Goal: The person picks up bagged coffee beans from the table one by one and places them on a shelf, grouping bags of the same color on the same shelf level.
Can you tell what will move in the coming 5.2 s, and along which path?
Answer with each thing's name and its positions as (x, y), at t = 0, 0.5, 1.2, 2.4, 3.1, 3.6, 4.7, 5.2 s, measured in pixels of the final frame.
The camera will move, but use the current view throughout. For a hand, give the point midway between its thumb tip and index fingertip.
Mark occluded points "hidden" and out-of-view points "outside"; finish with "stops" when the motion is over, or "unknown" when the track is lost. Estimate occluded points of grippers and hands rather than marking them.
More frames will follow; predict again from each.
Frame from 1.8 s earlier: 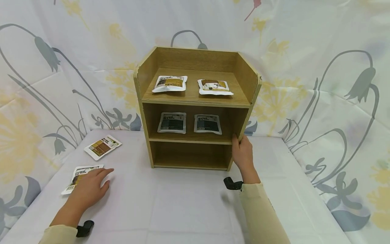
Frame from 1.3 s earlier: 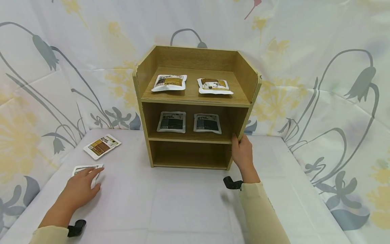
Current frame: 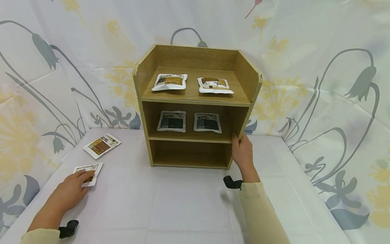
white and brown coffee bag: (85, 176) (86, 175) (90, 174) (111, 171) (131, 168) (147, 165) (167, 161) (170, 161)
left hand: (93, 180) (94, 178) (97, 174) (114, 166) (133, 162) (148, 160) (168, 157) (171, 158)

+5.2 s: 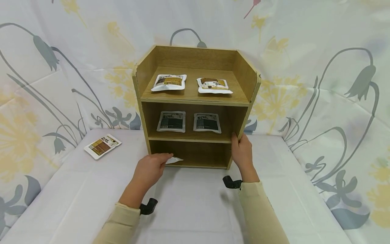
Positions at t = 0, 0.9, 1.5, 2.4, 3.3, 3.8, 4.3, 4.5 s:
white and brown coffee bag: (170, 161) (173, 160) (174, 157) (173, 152) stops
left hand: (171, 158) (179, 165) (180, 163) (181, 159) (179, 160) (174, 164) (168, 167) (165, 168)

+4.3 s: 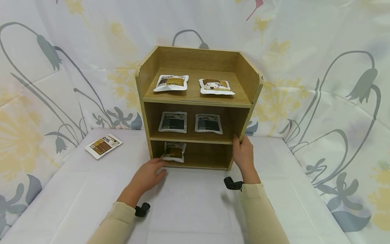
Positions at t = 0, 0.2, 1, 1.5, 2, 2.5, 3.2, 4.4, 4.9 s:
left hand: (170, 168) (166, 168) (145, 168) (132, 166) (122, 165) (114, 161) (108, 155) (108, 150) (109, 145)

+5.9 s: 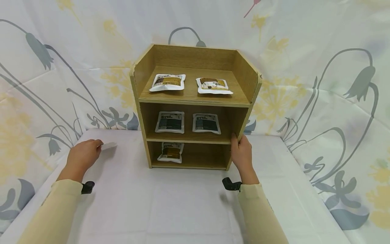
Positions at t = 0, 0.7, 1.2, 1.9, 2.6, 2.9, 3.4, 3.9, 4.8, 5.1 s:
white and brown coffee bag: (105, 146) (109, 155) (116, 159) (127, 163) (139, 166) (150, 166) (165, 167) (180, 164) (203, 157) (205, 161)
left hand: (105, 147) (109, 148) (116, 152) (127, 156) (138, 160) (147, 161) (162, 162) (177, 159) (201, 153) (205, 160)

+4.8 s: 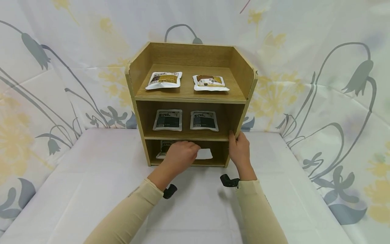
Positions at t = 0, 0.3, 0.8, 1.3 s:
left hand: (199, 150) (203, 157) (204, 165) (206, 163)

